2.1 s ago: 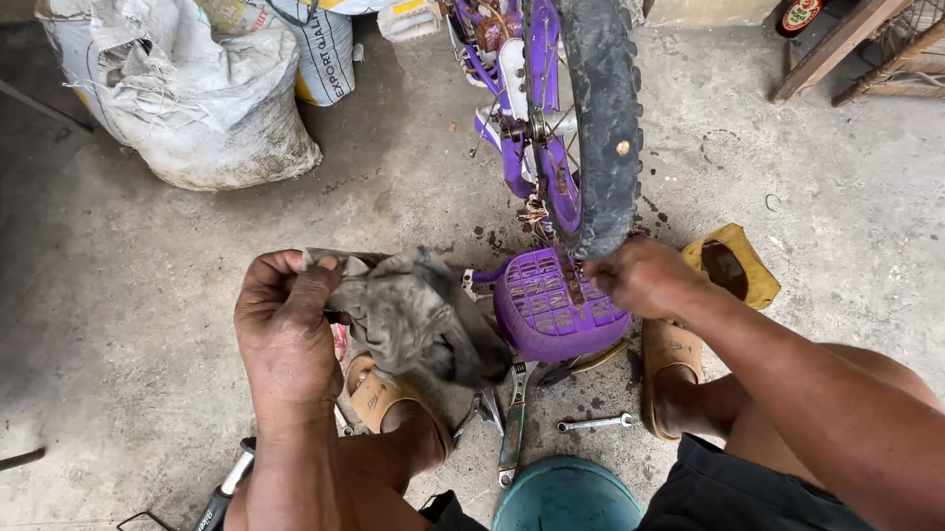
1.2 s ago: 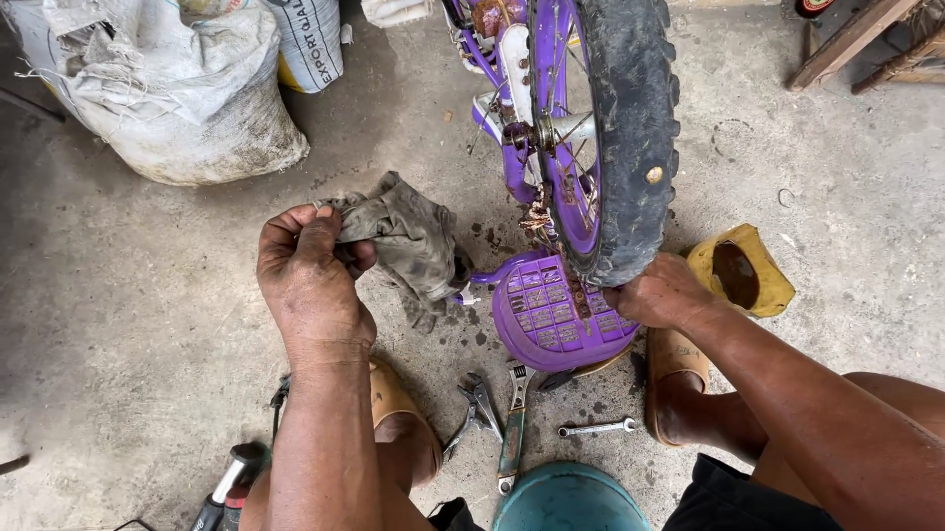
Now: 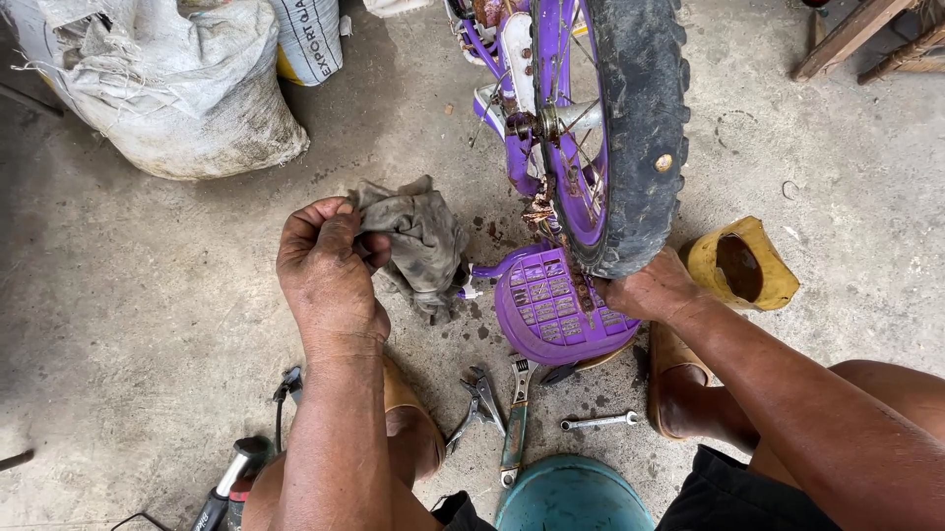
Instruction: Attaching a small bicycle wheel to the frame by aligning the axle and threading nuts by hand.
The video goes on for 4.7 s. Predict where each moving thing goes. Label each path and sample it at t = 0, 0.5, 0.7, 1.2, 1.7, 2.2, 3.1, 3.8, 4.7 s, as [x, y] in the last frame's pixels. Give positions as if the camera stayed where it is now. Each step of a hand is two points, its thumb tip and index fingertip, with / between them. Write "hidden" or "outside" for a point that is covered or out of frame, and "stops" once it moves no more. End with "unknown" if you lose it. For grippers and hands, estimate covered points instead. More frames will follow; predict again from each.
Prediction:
dirty grey rag: [418, 240] [420, 270] [447, 267] stops
left hand: [347, 210]/[343, 209] [373, 208]/[362, 198] [385, 209]/[377, 197] [396, 211]/[389, 199] [428, 212]/[425, 204] [481, 184]/[483, 168] [485, 195]/[485, 182] [495, 212]/[496, 196] [500, 236]/[499, 213]
right hand: [583, 281]/[594, 269] [587, 276]/[590, 264] [588, 273]/[588, 262] [618, 250]/[621, 236] [702, 116]/[697, 101] [661, 107]/[658, 95] [651, 109]/[652, 93] [660, 74]/[648, 130] [641, 126]/[644, 89]

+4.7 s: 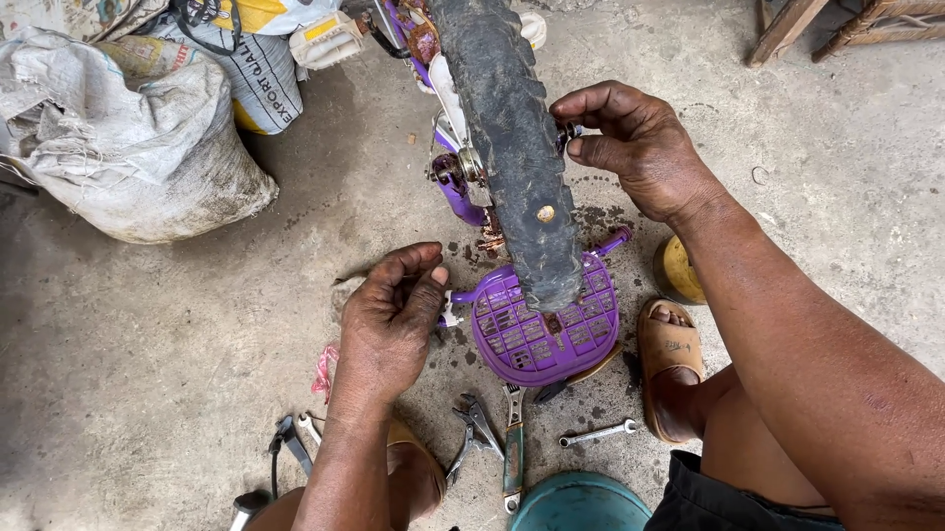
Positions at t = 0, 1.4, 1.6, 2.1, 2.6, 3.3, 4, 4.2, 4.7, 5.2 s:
left hand: [440, 276]/[438, 253] [454, 275]/[452, 251] [456, 275]/[453, 249] [402, 219]/[401, 197] [425, 178]/[432, 174] [432, 173]/[440, 175] stops
right hand: [567, 150]/[563, 114] [579, 137]/[577, 121] [576, 140]/[576, 120] [575, 99]/[580, 147] [572, 100]/[585, 155] [568, 105]/[586, 147] [578, 120]/[574, 130] [567, 86]/[577, 160] [581, 114]/[576, 128] [561, 95]/[576, 154]

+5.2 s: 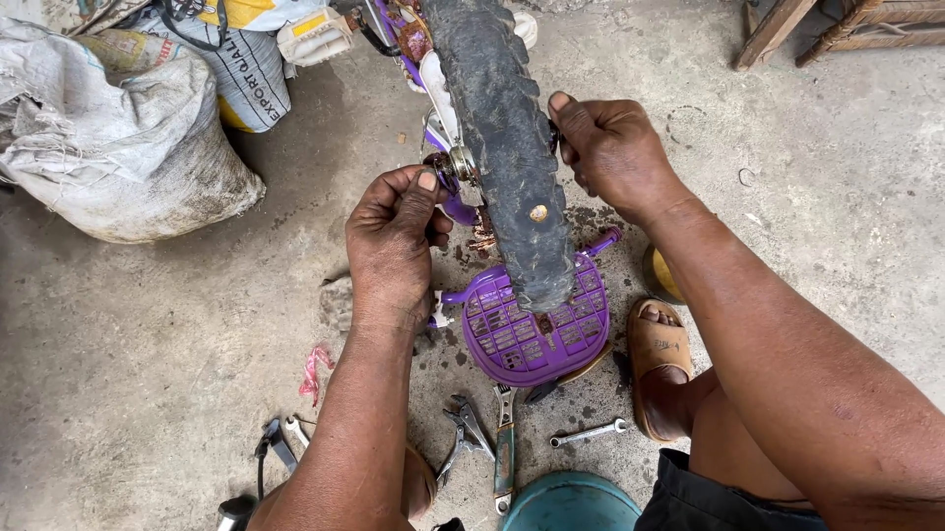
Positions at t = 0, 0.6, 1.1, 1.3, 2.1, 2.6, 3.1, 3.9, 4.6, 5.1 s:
dirty grey rag: [338, 302] [338, 302] [338, 302] [338, 302] [296, 323] outside outside [453, 500] [460, 453] [460, 453]
small metal axle nut: [557, 130] hidden hidden hidden hidden hidden [557, 158] stops
left hand: [426, 177]/[434, 179] [429, 177]/[431, 179] [417, 179]/[424, 175] [377, 252]/[373, 259] [253, 326]/[260, 327] outside/[408, 473] [372, 510]/[382, 483] [428, 497]/[429, 471] unknown
right hand: [555, 97]/[569, 155] [555, 108]/[578, 145] [559, 85]/[568, 150] [627, 67]/[622, 78] [592, 371]/[556, 347] outside/[402, 517] outside [544, 525]/[507, 520] [894, 448]/[878, 390] [733, 420]/[733, 377]

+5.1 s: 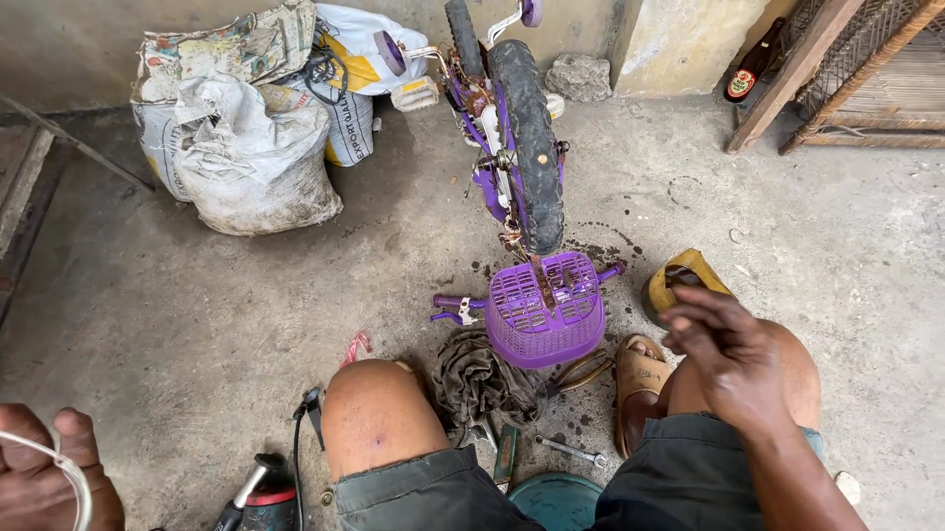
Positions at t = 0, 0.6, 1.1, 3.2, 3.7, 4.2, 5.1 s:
eyeglasses with orange arms: [52, 469] [183, 454] [283, 468] hidden hidden hidden hidden
left hand: [34, 434]/[29, 388] [158, 446]/[190, 417] [280, 462]/[325, 441] unknown
right hand: [677, 330]/[675, 298] [580, 250]/[564, 173] [574, 237]/[553, 159] outside/[924, 414] unknown

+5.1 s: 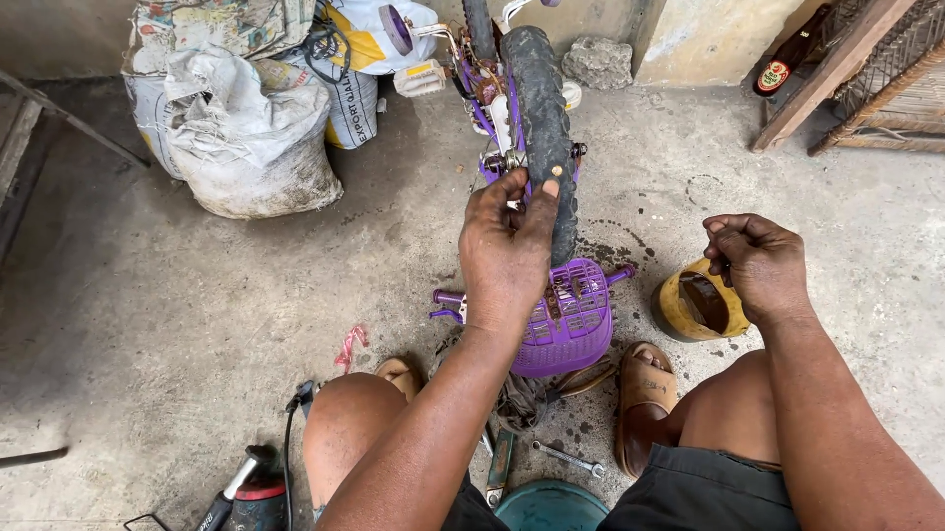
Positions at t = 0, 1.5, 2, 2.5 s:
left hand: [549, 191]/[528, 177] [582, 229]/[526, 198] [580, 231]/[551, 210] [562, 252]/[530, 213]
right hand: [715, 228]/[707, 228] [686, 241]/[680, 240] stops

